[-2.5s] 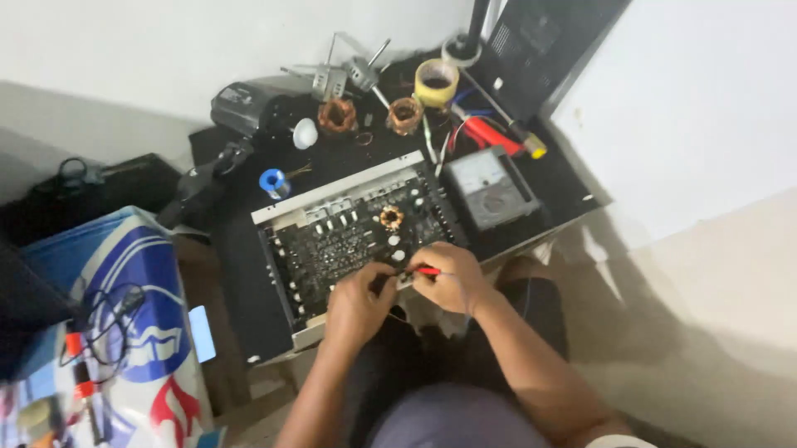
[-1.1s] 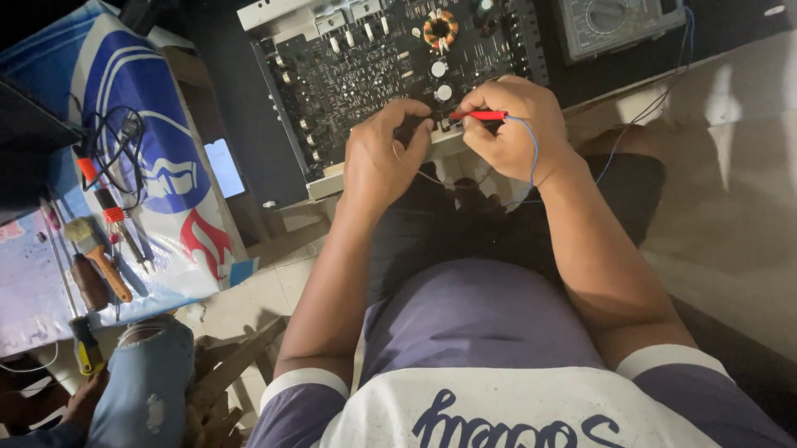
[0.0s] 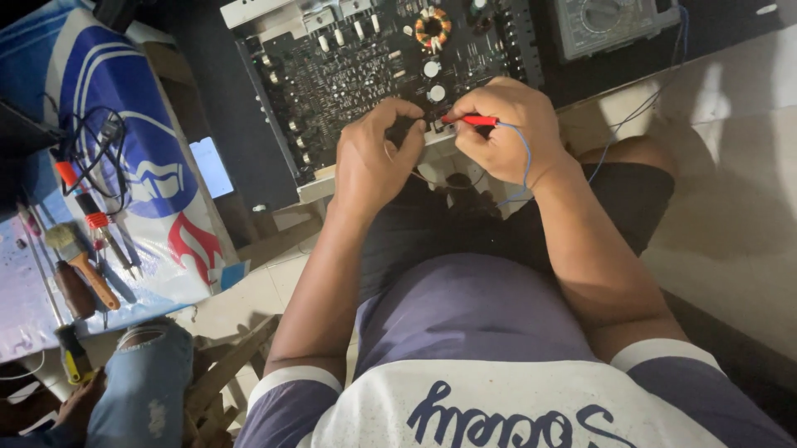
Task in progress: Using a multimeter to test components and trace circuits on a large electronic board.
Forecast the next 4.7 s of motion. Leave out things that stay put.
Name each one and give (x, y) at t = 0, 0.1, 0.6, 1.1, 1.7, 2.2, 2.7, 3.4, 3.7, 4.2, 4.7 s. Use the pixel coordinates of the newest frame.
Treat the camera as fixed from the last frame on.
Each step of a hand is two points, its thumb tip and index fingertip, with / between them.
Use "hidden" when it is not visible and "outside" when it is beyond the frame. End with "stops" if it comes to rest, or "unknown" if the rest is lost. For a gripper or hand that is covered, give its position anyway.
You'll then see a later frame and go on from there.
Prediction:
right hand: (467, 125)/(454, 119) (468, 124)/(455, 121) (467, 124)/(455, 119) (468, 123)/(457, 119) (469, 123)/(456, 119) (471, 124)/(458, 120) (466, 123)/(459, 117) (467, 107)/(466, 110) (473, 115)/(466, 117) stops

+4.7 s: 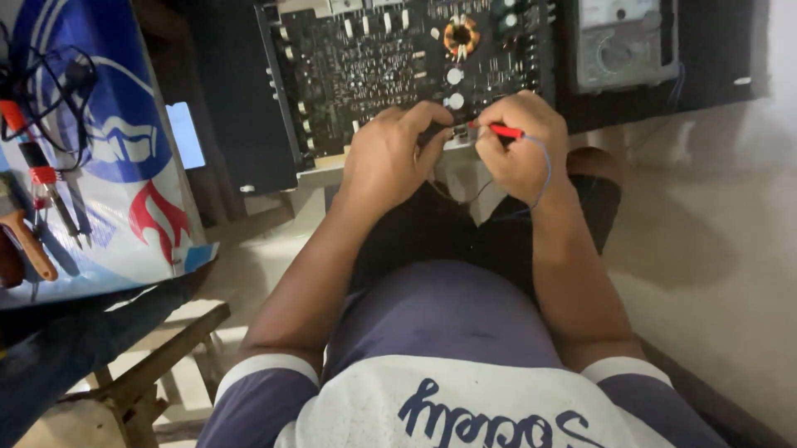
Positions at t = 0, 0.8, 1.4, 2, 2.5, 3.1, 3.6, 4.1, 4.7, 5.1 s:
red multimeter probe: (498, 129) (505, 127) (508, 118) (494, 111) (495, 112) (488, 135) (470, 135) (466, 136) stops
black multimeter probe: (431, 131) (423, 127) (418, 121) (423, 122) (417, 112) (386, 102) (397, 102) stops
left hand: (444, 136)/(446, 120) (438, 132)/(441, 120) (432, 124)/(434, 109) (440, 129)/(438, 110) (437, 124)/(433, 105) (410, 100)/(409, 88) (413, 102)/(416, 96) stops
right hand: (485, 129)/(484, 128) (491, 125)/(485, 130) (499, 112)/(493, 107) (485, 109)/(475, 95) (484, 110)/(480, 96) (478, 133)/(473, 126) (460, 135)/(454, 128) stops

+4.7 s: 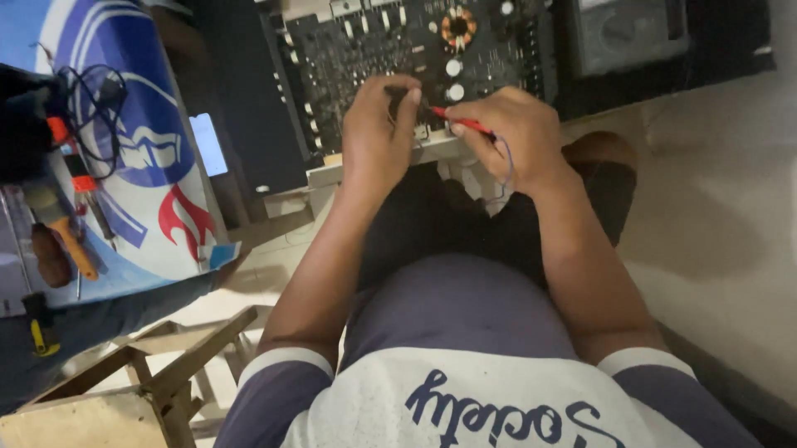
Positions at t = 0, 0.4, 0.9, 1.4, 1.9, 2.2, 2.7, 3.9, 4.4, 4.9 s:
red multimeter probe: (463, 122) (463, 119) (464, 123) (463, 127) (463, 128) (465, 126) (462, 124) (482, 121) (481, 123) (466, 118)
left hand: (411, 91)/(415, 88) (414, 91)/(416, 86) (408, 94)/(412, 92) (411, 94)/(415, 96) (413, 94)/(416, 94) (414, 97)/(417, 94) (418, 94)/(421, 90) (426, 79)/(429, 86) (440, 94)/(438, 85) (417, 98)/(422, 85)
right hand: (457, 124)/(450, 117) (458, 122)/(451, 116) (459, 128)/(449, 127) (455, 128)/(448, 124) (455, 130)/(448, 125) (457, 127)/(449, 125) (459, 125)/(448, 124) (467, 133)/(455, 110) (482, 130)/(467, 113) (457, 125)/(460, 104)

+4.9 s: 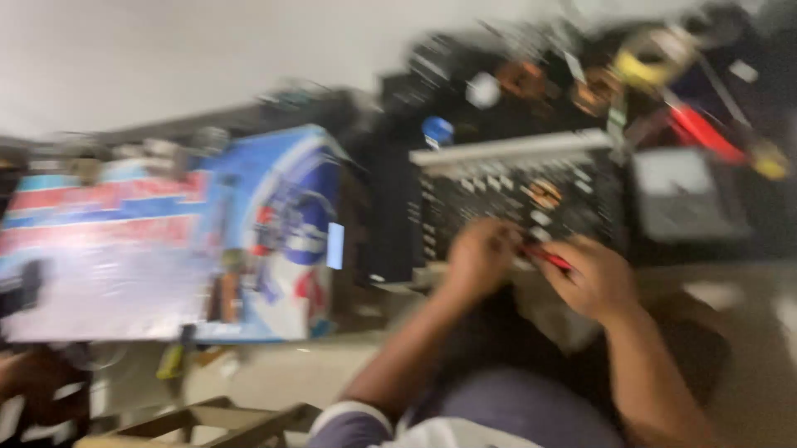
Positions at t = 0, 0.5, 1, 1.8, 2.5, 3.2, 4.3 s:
red multimeter probe: (549, 259) (623, 233) (609, 243) (623, 255) (622, 246) (619, 237) (567, 245)
black multimeter probe: hidden (515, 238) (520, 233) (532, 250) (534, 249) (531, 246) (486, 225)
left hand: (513, 239)/(517, 231) (526, 238)/(531, 227) (537, 235)/(543, 227) (549, 255)/(546, 246) (547, 252)/(548, 242) (543, 246)/(548, 239) (501, 221)/(504, 211)
right hand: (542, 263)/(545, 248) (611, 235)/(610, 225) (602, 244)/(595, 236) (614, 255)/(610, 247) (616, 241)/(612, 241) (616, 235)/(610, 228) (556, 241)/(548, 237)

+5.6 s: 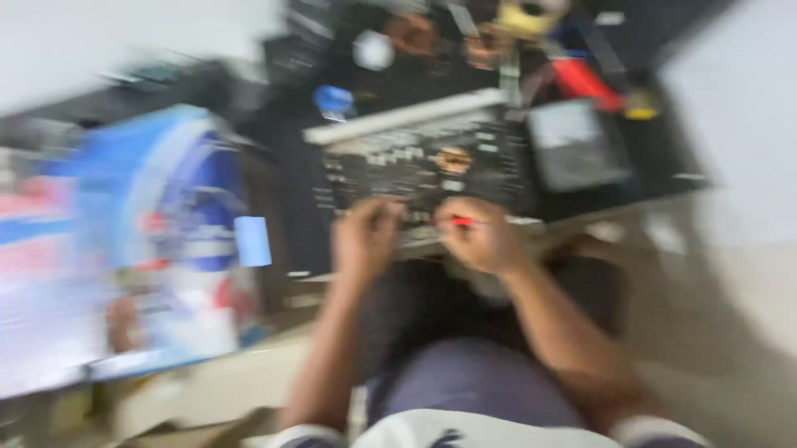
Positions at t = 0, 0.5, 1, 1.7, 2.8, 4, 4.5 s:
left hand: (399, 209)/(400, 210) (401, 220)/(404, 222) (409, 229)/(413, 227) (412, 228)/(416, 225) stops

